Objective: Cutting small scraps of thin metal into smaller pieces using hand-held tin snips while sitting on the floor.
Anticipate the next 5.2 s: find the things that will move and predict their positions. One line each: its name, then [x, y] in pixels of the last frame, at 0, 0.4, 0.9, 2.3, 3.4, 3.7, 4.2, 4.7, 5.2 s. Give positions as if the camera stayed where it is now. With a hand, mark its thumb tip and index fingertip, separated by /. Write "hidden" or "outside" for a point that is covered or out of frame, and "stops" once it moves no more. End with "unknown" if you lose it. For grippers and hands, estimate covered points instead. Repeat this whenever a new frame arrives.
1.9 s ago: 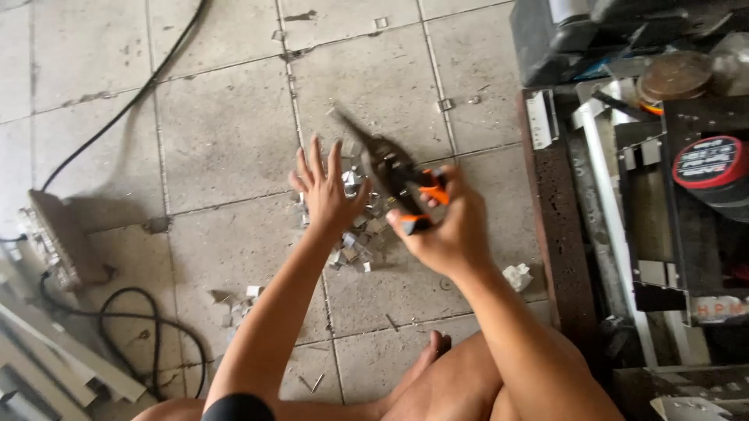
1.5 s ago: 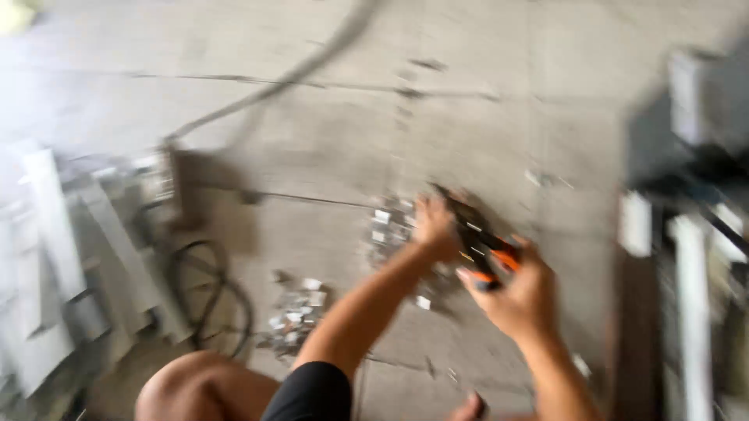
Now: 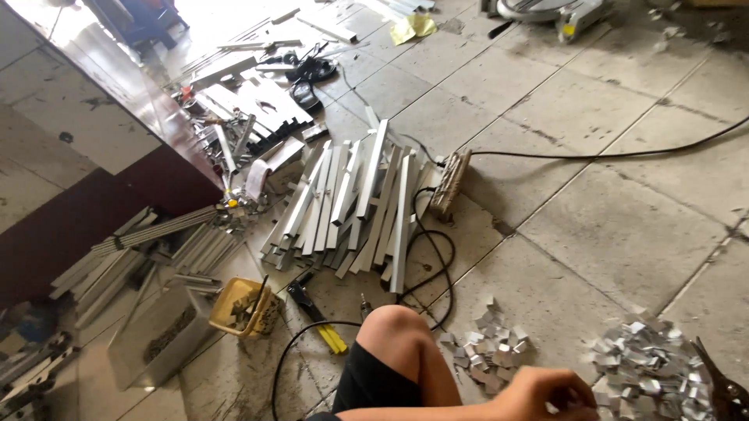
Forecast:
tin snips with orange and black handles: hidden outside [688, 417] outside outside [686, 408] outside outside outside
small bent metal scrap: [554, 407] [563, 340] [580, 347] [584, 376] hidden hidden hidden hidden hidden
small bent metal scrap: hidden hidden hidden hidden [615, 354] [602, 373] [589, 360] [595, 364] [590, 374]
left hand: [588, 418]/[588, 408] [563, 351]/[565, 332] [570, 350]/[570, 338] [574, 372]/[578, 316] [612, 379]/[621, 374] [605, 375]/[604, 370] [586, 362]/[587, 358] [596, 363]/[592, 358] [592, 375]/[589, 368]

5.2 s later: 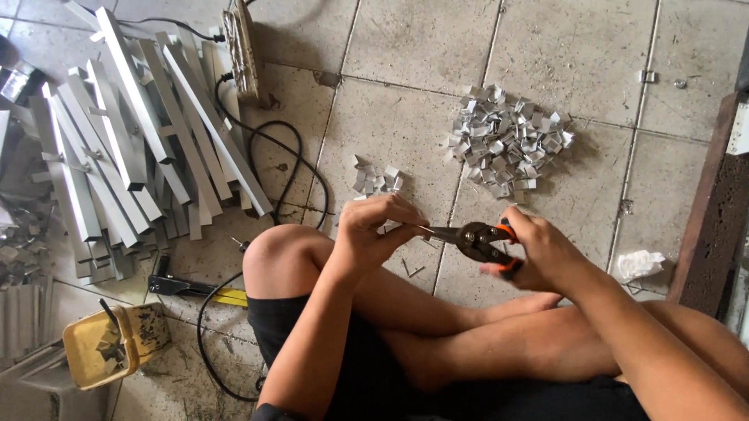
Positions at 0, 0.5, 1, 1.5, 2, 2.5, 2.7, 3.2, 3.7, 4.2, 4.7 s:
tin snips with orange and black handles: [476, 241] [595, 178] [606, 167] [563, 189] [547, 201] [522, 217] [491, 225] [487, 223] [482, 223] [490, 228] [493, 163]
small bent metal scrap: [425, 229] [384, 195] hidden hidden hidden hidden hidden hidden hidden hidden hidden
small bent metal scrap: hidden hidden [462, 187] [461, 202] [479, 198] [452, 197] [435, 194] [433, 198] [427, 195] [423, 218] [402, 195]
left hand: [427, 228]/[422, 225] [393, 220]/[388, 199] [461, 194]/[462, 190] [461, 211]/[462, 193] [479, 203]/[473, 205] [449, 204]/[455, 189] [439, 191]/[425, 172] [434, 195]/[420, 194] [429, 192]/[412, 197] [426, 218]/[407, 220] [402, 197]/[394, 185]
right hand: [495, 268]/[503, 235] [577, 191]/[617, 172] [598, 186]/[661, 156] [572, 211]/[622, 163] [536, 214]/[557, 171] [525, 253]/[558, 186] [506, 249]/[526, 191] [507, 240]/[520, 189] [508, 240]/[511, 201] [519, 253]/[521, 210] [485, 224]/[529, 130]

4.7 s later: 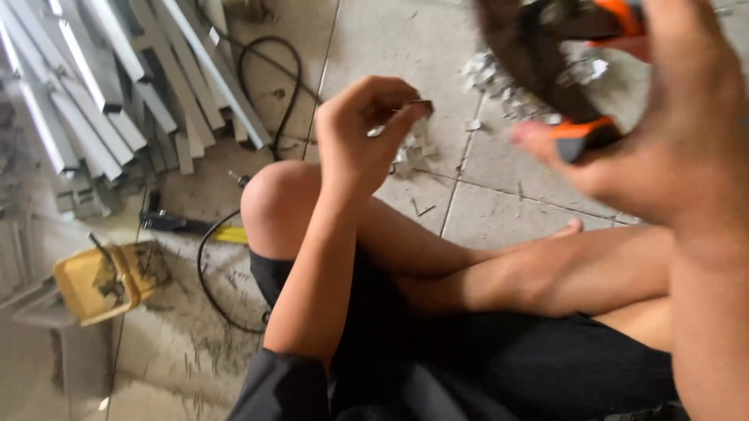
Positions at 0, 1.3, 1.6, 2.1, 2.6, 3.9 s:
tin snips with orange and black handles: [544, 53] [677, 22] [564, 103] [493, 162] [484, 150] [547, 77]
small bent metal scrap: [474, 125] [464, 132] [481, 139] [419, 148] [407, 143] hidden
left hand: [422, 109]/[412, 92] [476, 137]/[482, 127] [474, 143]/[479, 128] [413, 148]/[393, 107] [405, 137]/[387, 106] [440, 96]/[437, 89]
right hand: [525, 137]/outside [632, 102]/[723, 47] [569, 168]/[631, 81] [510, 201]/[544, 119] [522, 155]/[534, 119] [556, 123]/[604, 76]

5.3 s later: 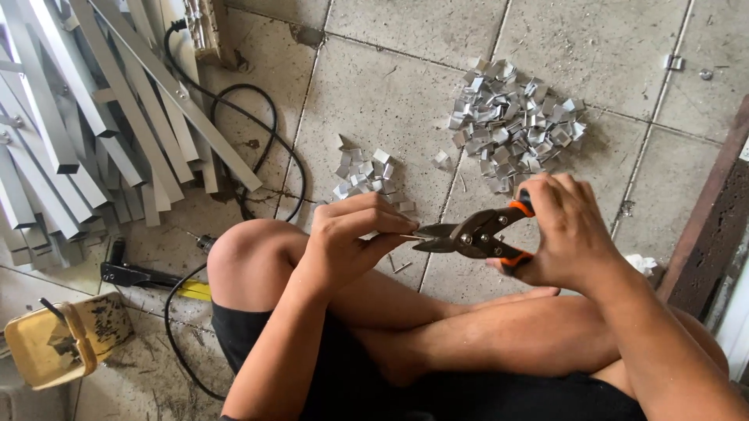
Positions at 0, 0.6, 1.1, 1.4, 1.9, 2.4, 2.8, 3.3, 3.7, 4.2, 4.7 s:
tin snips with orange and black handles: [477, 235] [493, 188] [519, 166] [500, 189] [479, 216] [479, 223] [474, 230] [471, 227] [569, 161] [535, 164] [521, 167]
small bent metal scrap: [417, 237] [400, 200] hidden hidden hidden hidden hidden hidden hidden hidden hidden
small bent metal scrap: [441, 160] [441, 160] [431, 170] [410, 185] [411, 208] [406, 225] [405, 229] [391, 232] [365, 185] hidden hidden
small bent metal scrap: hidden hidden hidden hidden hidden hidden hidden hidden hidden [448, 174] [460, 194]
left hand: [411, 238]/[410, 231] [396, 205]/[396, 194] [443, 185]/[437, 171] [427, 191]/[425, 184] [421, 222]/[413, 216] [417, 237]/[405, 231] [419, 238]/[403, 231] [412, 246]/[395, 238] [384, 204]/[379, 188] [443, 174]/[441, 174] [463, 196]/[471, 186]
right hand: [491, 260]/[520, 204] [538, 217]/[548, 179] [554, 208]/[592, 150] [552, 231]/[570, 162] [493, 254]/[530, 184] [509, 230]/[515, 202] [488, 246]/[504, 193] [510, 233]/[519, 212] [564, 197]/[611, 177] [549, 208]/[593, 180] [544, 212]/[580, 180]

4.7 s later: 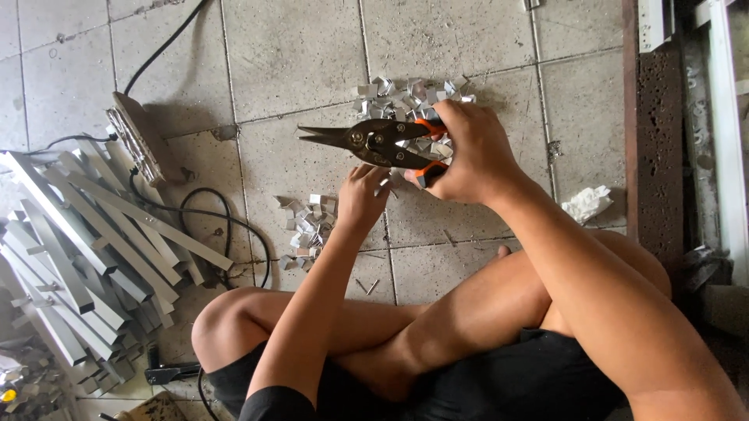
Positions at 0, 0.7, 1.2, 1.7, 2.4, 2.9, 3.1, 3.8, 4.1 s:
tin snips with orange and black handles: [378, 141] [385, 211] [396, 205] [386, 212] [389, 142] [392, 124] [392, 124] [381, 184] [381, 187]
small bent metal scrap: [384, 181] [311, 224] [305, 226] [301, 232] hidden hidden hidden hidden hidden
small bent metal scrap: hidden hidden hidden hidden hidden [395, 160] [387, 162] [288, 205] [283, 209]
left hand: [389, 181]/[390, 171] [319, 230]/[292, 208] [305, 226]/[283, 205] [303, 229]/[278, 204] [357, 214]/[355, 188] [401, 160]/[396, 151] [395, 159]/[391, 155] [288, 211]/[278, 206] [281, 209]/[274, 207]
right hand: [419, 168]/[431, 130] [420, 231]/[410, 164] [444, 204]/[426, 171] [427, 211]/[415, 180] [441, 141]/[430, 91] [425, 146]/[440, 144] [424, 156]/[441, 153] [417, 200]/[403, 144] [410, 191]/[395, 150]

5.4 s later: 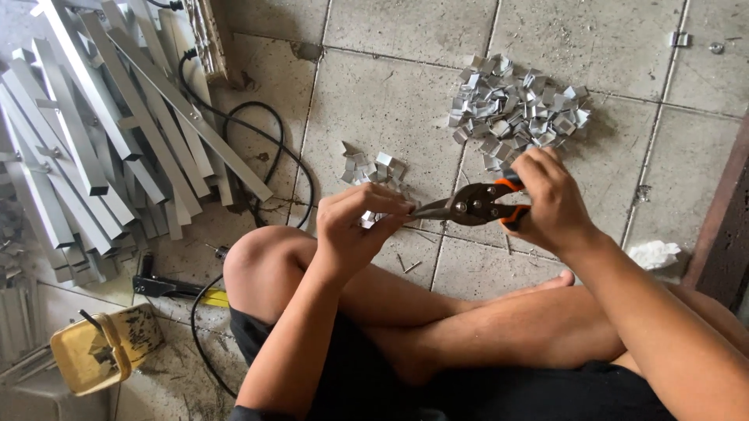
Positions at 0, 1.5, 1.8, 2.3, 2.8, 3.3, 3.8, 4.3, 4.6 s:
tin snips with orange and black handles: [474, 205] [482, 187] [468, 198] [468, 199] [468, 205] [568, 121] [605, 112] [571, 120] [505, 158]
small bent metal scrap: hidden [416, 195] [407, 203] [400, 208] [402, 214] hidden hidden hidden hidden
small bent metal scrap: hidden hidden [421, 169] [421, 169] [421, 169] [421, 169] [432, 160] [426, 168] [427, 213]
left hand: [409, 210]/[407, 210] [415, 198]/[416, 194] [399, 201]/[384, 204] [395, 202]/[377, 211] [400, 210]/[380, 214] [402, 204]/[396, 174] [438, 164]/[428, 152] [425, 170]/[425, 163] [423, 219]/[434, 205]
right hand: [507, 196]/[511, 176] [510, 224]/[534, 160] [504, 217]/[519, 167] [484, 221]/[494, 157] [498, 208]/[493, 173] [557, 156]/[605, 124] [578, 164]/[653, 119] [557, 174]/[614, 128] [517, 198]/[561, 134]

